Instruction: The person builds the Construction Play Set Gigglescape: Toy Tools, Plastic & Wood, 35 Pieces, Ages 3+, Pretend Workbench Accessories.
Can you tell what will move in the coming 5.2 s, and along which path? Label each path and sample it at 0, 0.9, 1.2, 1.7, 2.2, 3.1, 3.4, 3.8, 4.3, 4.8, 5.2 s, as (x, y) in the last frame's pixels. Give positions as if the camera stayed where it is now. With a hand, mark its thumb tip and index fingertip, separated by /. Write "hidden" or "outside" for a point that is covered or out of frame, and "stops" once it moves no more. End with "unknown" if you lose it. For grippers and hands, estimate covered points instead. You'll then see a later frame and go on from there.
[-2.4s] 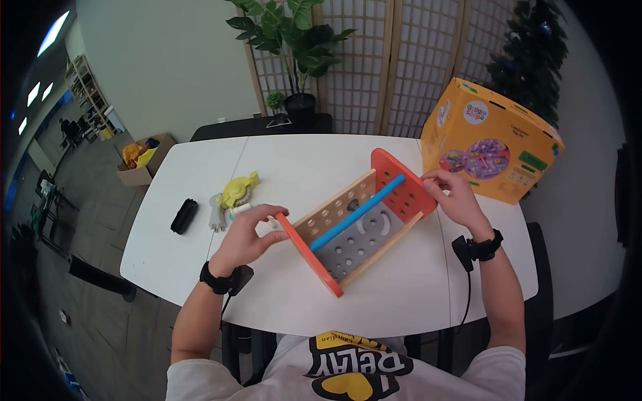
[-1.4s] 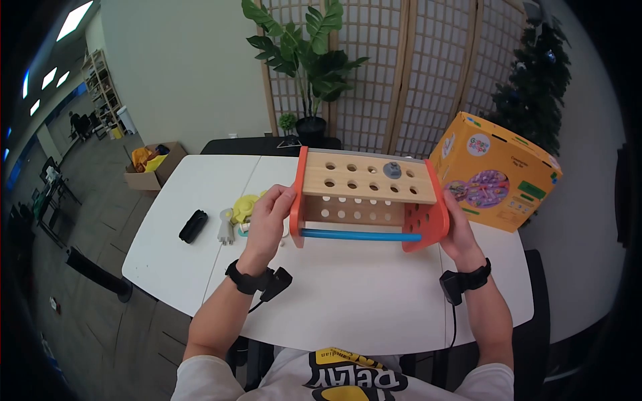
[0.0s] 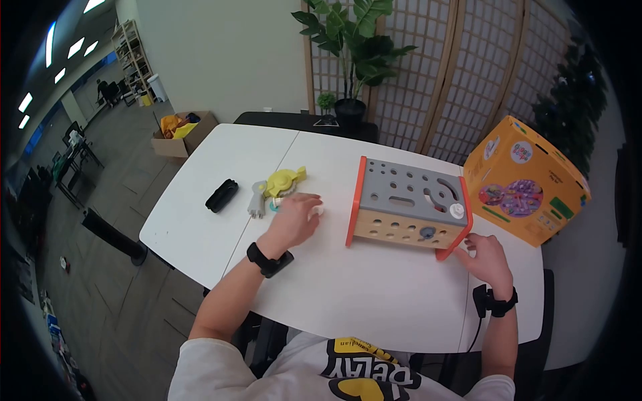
orange toy gear: hidden (276, 236) (290, 236) (302, 207) (327, 224) (413, 245) (418, 240) (419, 233) (422, 231) (417, 246) (417, 246)
thick white toy peg: (284, 199) (284, 199) (275, 195) (284, 214) (329, 214) (405, 236) (409, 234) (410, 236) (414, 242) (420, 252) (420, 252)
left hand: (313, 217)/(319, 205) (274, 211)/(272, 198) (267, 207)/(265, 193) (274, 228)/(276, 209) (324, 243)/(315, 212) (386, 255)/(397, 223) (393, 252)/(409, 208) (393, 247)/(410, 207) (396, 240)/(408, 207) (298, 181)/(296, 162) (270, 201)/(261, 186)
right hand: (458, 253)/(464, 236) (284, 254)/(280, 238) (296, 245)/(295, 237) (310, 204)/(310, 192) (331, 229)/(331, 198) (392, 256)/(399, 245) (398, 250)/(404, 239) (400, 243)/(404, 233) (410, 244)/(411, 227) (457, 218)/(460, 201) (444, 223)/(446, 203)

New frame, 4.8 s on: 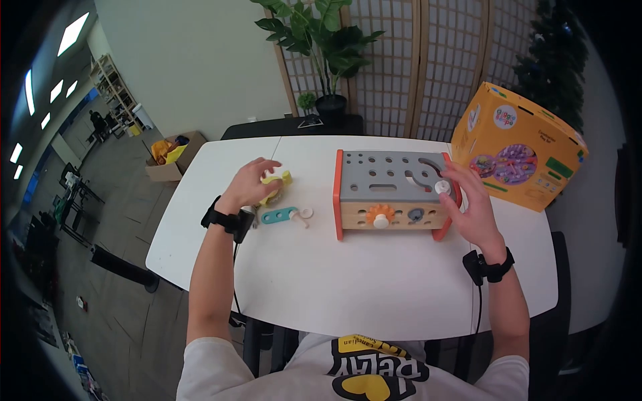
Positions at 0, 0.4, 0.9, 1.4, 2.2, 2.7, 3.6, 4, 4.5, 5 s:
wooden toy workbench with orange ends: (392, 191) (392, 191) (388, 199) (386, 204) (386, 205) (389, 205) (398, 205) (401, 205) (403, 204) (398, 199)
yellow and gray toy circular saw: (271, 188) (267, 191) (282, 134) (344, 155) (342, 166) (344, 154) stops
thin white toy screw: (299, 219) (299, 219) (299, 219) (299, 219) (299, 219) (299, 219) (323, 200) (336, 203) hidden hidden
left hand: (281, 186)/(276, 168) (260, 209)/(250, 196) (273, 156)/(267, 136) (342, 161)/(337, 130) (343, 171)/(343, 139) (312, 181)/(314, 151) (321, 207)/(315, 195) (344, 210)/(338, 194) (363, 253)/(351, 190) (332, 190)/(332, 176)
right hand: (443, 197)/(444, 179) (431, 205)/(430, 183) (433, 210)/(426, 191) (433, 212)/(426, 195) (432, 212)/(426, 194) (439, 209)/(428, 192) (454, 196)/(441, 180) (454, 200)/(443, 181) (450, 209)/(450, 190) (454, 184)/(447, 186)

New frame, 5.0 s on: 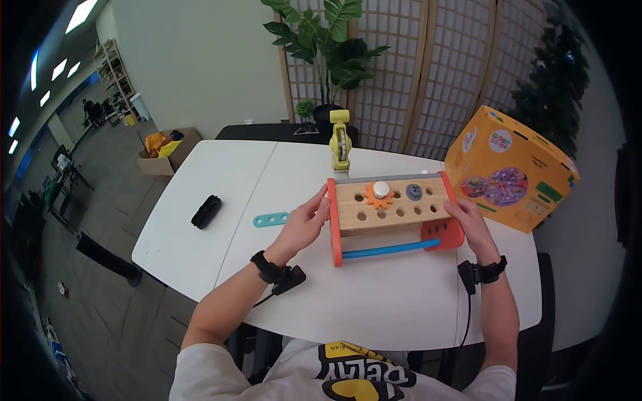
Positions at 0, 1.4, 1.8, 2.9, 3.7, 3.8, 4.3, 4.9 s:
white round toy nut: hidden (308, 209) (356, 233) (350, 227) stops
left hand: (328, 200)/(328, 186) (314, 213)/(313, 205) (349, 242)/(353, 228) (324, 222)/(323, 221) stops
right hand: (446, 203)/(439, 204) (407, 237)/(407, 224) (355, 240)/(350, 227) (351, 233)/(353, 226) (351, 233)/(351, 229) (351, 233)/(350, 228) (356, 237)/(351, 228) (357, 240)/(352, 229)

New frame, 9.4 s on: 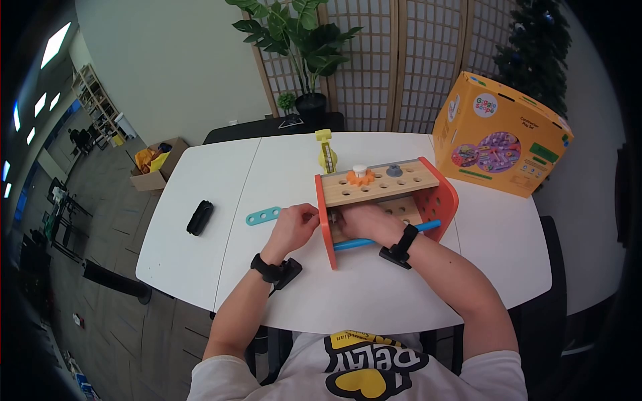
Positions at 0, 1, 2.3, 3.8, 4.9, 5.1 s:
left hand: (318, 216)/(317, 214) (318, 216)/(317, 214) (319, 217)/(317, 215) (319, 220)/(317, 215) (321, 201)/(318, 188) (322, 210)/(314, 177)
right hand: (344, 221)/(339, 213) (346, 226)/(338, 215) (343, 226)/(337, 216) (340, 223)/(339, 217) (444, 170)/(431, 168) (443, 185)/(435, 169)

